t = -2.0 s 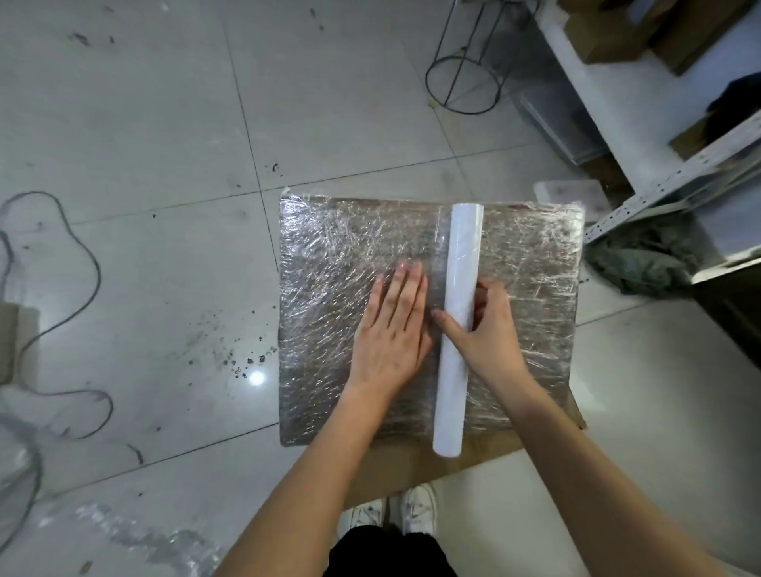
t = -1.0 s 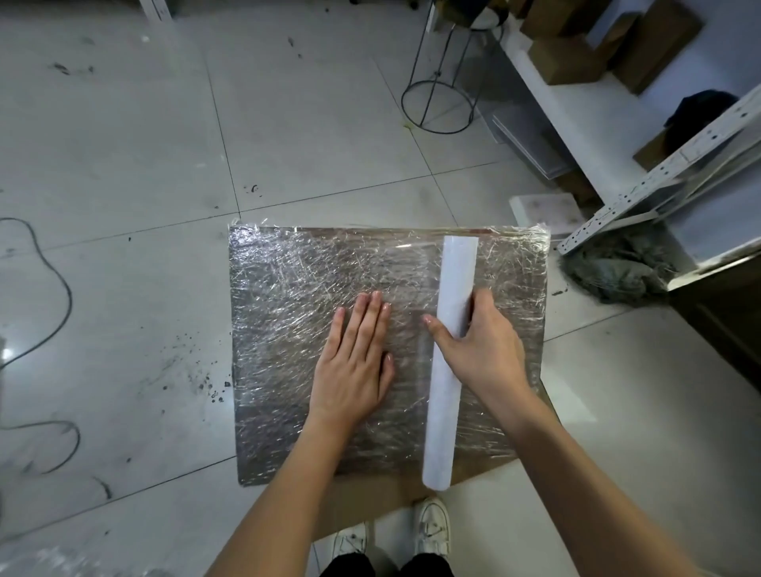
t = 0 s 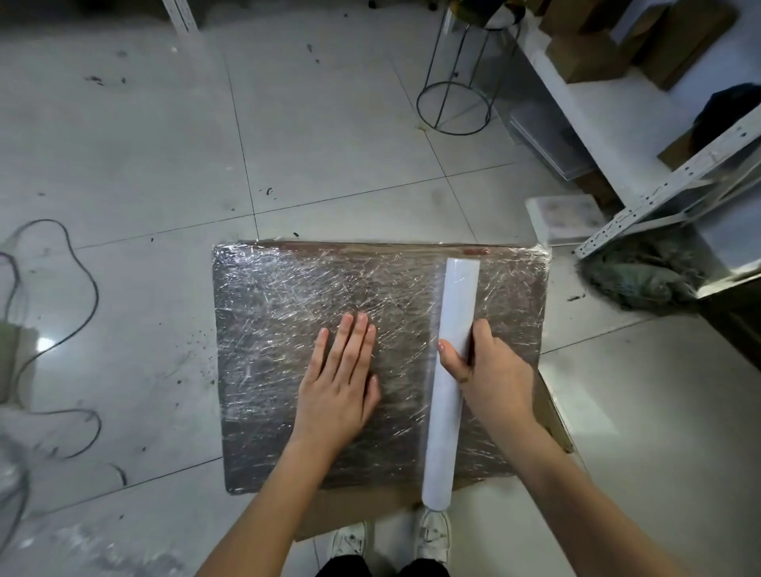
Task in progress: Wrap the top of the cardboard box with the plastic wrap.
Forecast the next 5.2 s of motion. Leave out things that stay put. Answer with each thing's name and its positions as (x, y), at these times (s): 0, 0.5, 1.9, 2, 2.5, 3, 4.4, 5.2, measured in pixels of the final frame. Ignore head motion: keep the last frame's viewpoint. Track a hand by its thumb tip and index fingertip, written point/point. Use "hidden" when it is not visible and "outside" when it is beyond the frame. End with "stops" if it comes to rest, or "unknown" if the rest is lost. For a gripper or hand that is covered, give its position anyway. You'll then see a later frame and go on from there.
white roll of plastic wrap: (449, 382) (450, 371) (451, 348) (450, 346) (450, 348) (452, 350) (477, 375) (496, 381)
plastic-wrapped cardboard box: (376, 364) (377, 355) (379, 336) (378, 334) (378, 336) (373, 336) (377, 361) (381, 362)
left hand: (373, 367)/(364, 319) (419, 300)/(415, 251) (409, 341)/(398, 299) (409, 339)/(398, 296) (425, 374)/(419, 331) (418, 423)/(417, 381) (417, 357)/(407, 315) (415, 359)/(405, 317)
right hand: (438, 338)/(471, 344) (438, 329)/(467, 336) (440, 307)/(466, 317) (440, 305)/(466, 316) (442, 306)/(467, 316) (431, 342)/(460, 323) (471, 370)/(510, 356) (471, 349)/(505, 347)

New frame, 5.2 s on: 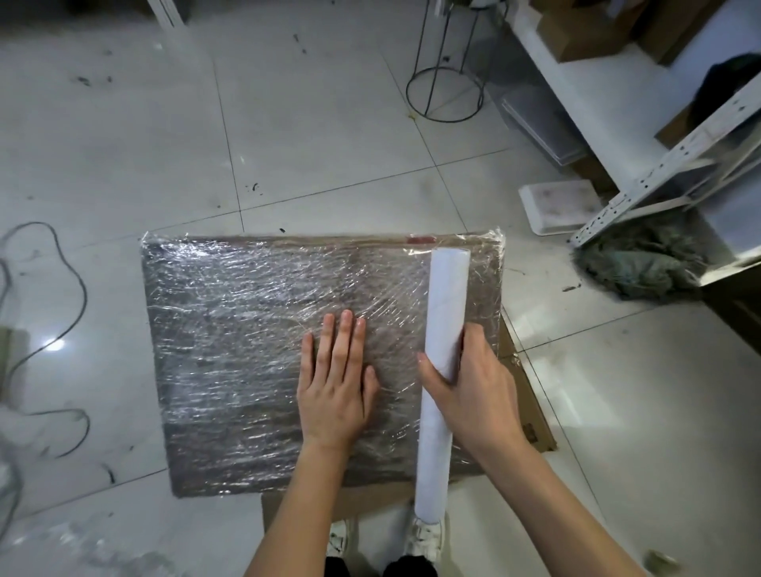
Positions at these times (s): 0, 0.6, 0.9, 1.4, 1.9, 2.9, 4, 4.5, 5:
white roll of plastic wrap: (440, 383) (451, 368) (454, 372) (482, 372) (488, 365) (497, 352) (494, 315) (497, 326) (506, 337)
plastic-wrapped cardboard box: (326, 363) (334, 362) (333, 366) (331, 366) (331, 361) (338, 350) (327, 322) (323, 325) (320, 333)
left hand: (364, 359)/(352, 315) (372, 357)/(358, 313) (371, 361)/(356, 317) (371, 360)/(355, 317) (439, 321)/(429, 273) (441, 339)/(425, 288) (406, 396)/(392, 352) (421, 414)/(419, 369) (454, 441)/(461, 391)
right hand: (415, 349)/(450, 346) (433, 330)/(471, 321) (422, 327)/(483, 320) (472, 339)/(501, 303) (491, 333)/(504, 311) (497, 317)/(501, 306) (471, 294)/(499, 286) (477, 302)/(491, 299) (487, 311)/(503, 317)

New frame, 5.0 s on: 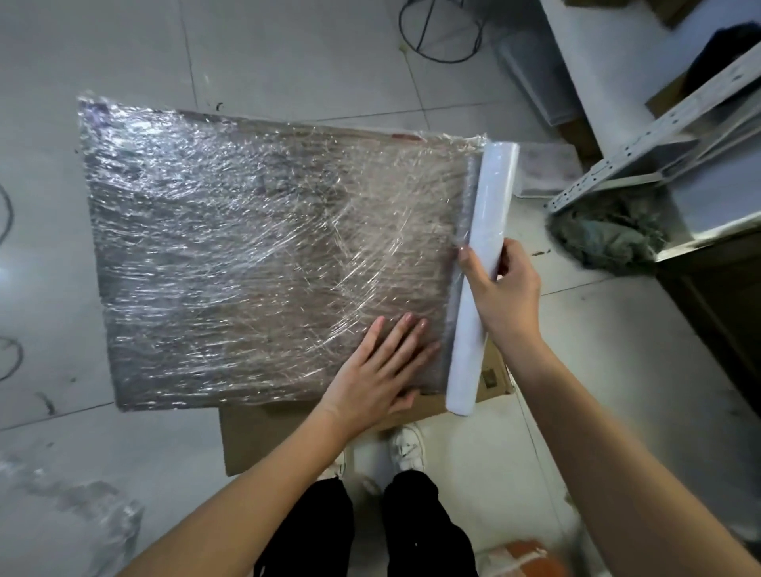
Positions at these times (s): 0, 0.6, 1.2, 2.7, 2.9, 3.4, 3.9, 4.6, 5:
white roll of plastic wrap: (480, 278) (487, 278) (488, 274) (544, 213) (556, 214) (504, 251) (491, 301) (555, 272) (541, 266)
plastic-wrapped cardboard box: (283, 262) (287, 266) (317, 254) (340, 238) (370, 231) (401, 240) (408, 268) (512, 215) (513, 235)
left hand: (415, 381)/(428, 332) (431, 379)/(430, 336) (464, 260)/(389, 233) (484, 205)/(374, 204) (491, 207)/(378, 206) (480, 221)/(324, 167) (431, 118)/outside (465, 21)/(410, 31) (386, 55)/(353, 68)
right hand: (465, 249)/(481, 257) (485, 250)/(486, 249) (473, 235)/(474, 229) (503, 163)/(516, 167) (505, 162)/(514, 160) (461, 196)/(487, 166) (463, 238)/(506, 243) (534, 247)/(537, 192) (509, 235)/(493, 161)

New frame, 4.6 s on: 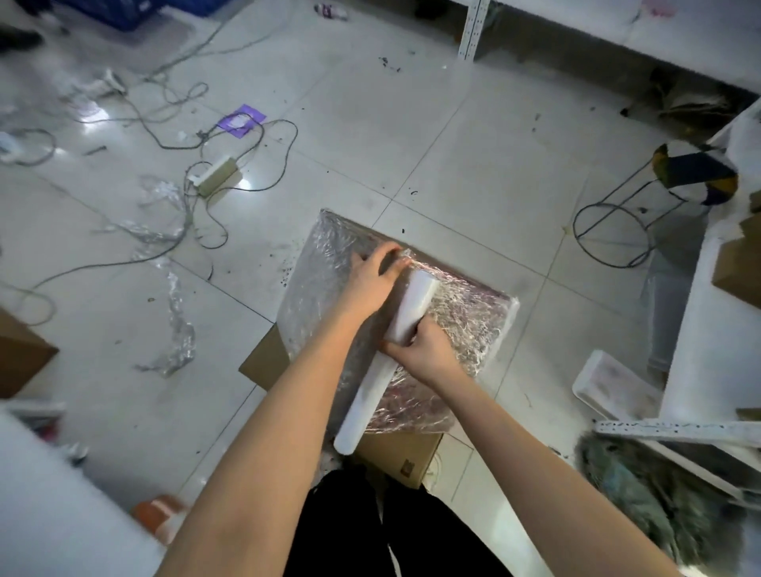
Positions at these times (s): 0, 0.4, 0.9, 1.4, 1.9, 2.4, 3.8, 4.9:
white roll of plastic wrap: (385, 362) (386, 358) (364, 362) (363, 365) (368, 360) (356, 357) (339, 329) (343, 332)
plastic-wrapped cardboard box: (390, 331) (374, 333) (362, 328) (353, 332) (347, 334) (348, 331) (345, 314) (344, 316)
left hand: (405, 259)/(401, 249) (365, 254)/(357, 251) (339, 258)/(346, 242) (315, 259)/(324, 260) (317, 276)/(316, 282) (308, 283)/(295, 282) (282, 314)/(243, 297) (322, 332)/(294, 314)
right hand: (380, 344)/(407, 332) (375, 333)/(406, 310) (353, 324)/(382, 312) (349, 326)/(372, 317) (345, 326)/(371, 303) (325, 328)/(363, 291) (308, 301)/(319, 292) (313, 311)/(318, 291)

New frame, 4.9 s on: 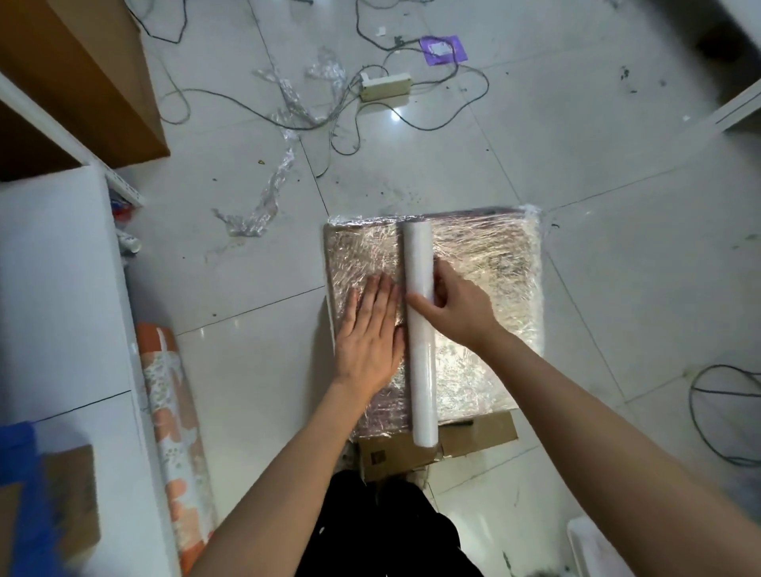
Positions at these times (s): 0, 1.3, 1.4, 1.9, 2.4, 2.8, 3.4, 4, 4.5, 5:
white roll of plastic wrap: (421, 333) (414, 300) (414, 299) (440, 301) (446, 301) (448, 303) (460, 297) (467, 295) (486, 303) (502, 304)
plastic-wrapped cardboard box: (435, 319) (426, 292) (428, 291) (428, 293) (427, 294) (426, 297) (435, 293) (428, 290) (436, 298) (439, 298)
left hand: (402, 319)/(386, 278) (399, 355)/(387, 317) (398, 353)/(384, 314) (407, 350)/(387, 317) (411, 330)/(396, 293) (410, 331)/(395, 292) (438, 259)/(423, 214) (424, 260)/(410, 221) (434, 266)/(418, 225) (475, 265)/(459, 223)
right hand: (407, 291)/(425, 272) (384, 295)/(432, 263) (388, 307)/(438, 284) (434, 303)/(449, 302) (436, 308)/(463, 297) (421, 276)/(459, 262) (440, 273)/(467, 272) (440, 250)/(478, 243) (469, 260)/(521, 236) (502, 257)/(518, 255)

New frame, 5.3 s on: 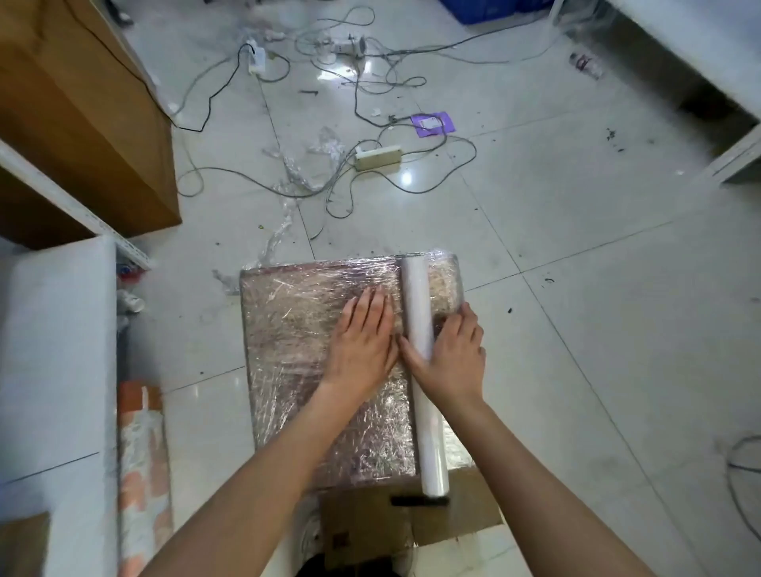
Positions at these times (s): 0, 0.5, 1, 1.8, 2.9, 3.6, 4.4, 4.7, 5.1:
white roll of plastic wrap: (424, 376) (436, 368) (440, 357) (441, 360) (462, 364) (471, 360) (484, 361) stops
plastic-wrapped cardboard box: (356, 371) (356, 367) (350, 363) (355, 365) (354, 363) (354, 366) (363, 367) (363, 372) (375, 373)
left hand: (398, 333)/(384, 292) (365, 299)/(337, 254) (342, 297)/(317, 248) (407, 418)/(394, 372) (446, 472)/(435, 396) (466, 462)/(447, 391) (477, 462)/(449, 390) (457, 467)/(446, 400) (474, 352)/(435, 318)
right hand: (400, 335)/(451, 310) (416, 333)/(448, 315) (408, 329)/(454, 308) (413, 372)/(458, 325) (442, 386)/(474, 318) (449, 379)/(468, 364) (467, 380)/(488, 360) (481, 390)/(490, 366) (480, 379)/(479, 359)

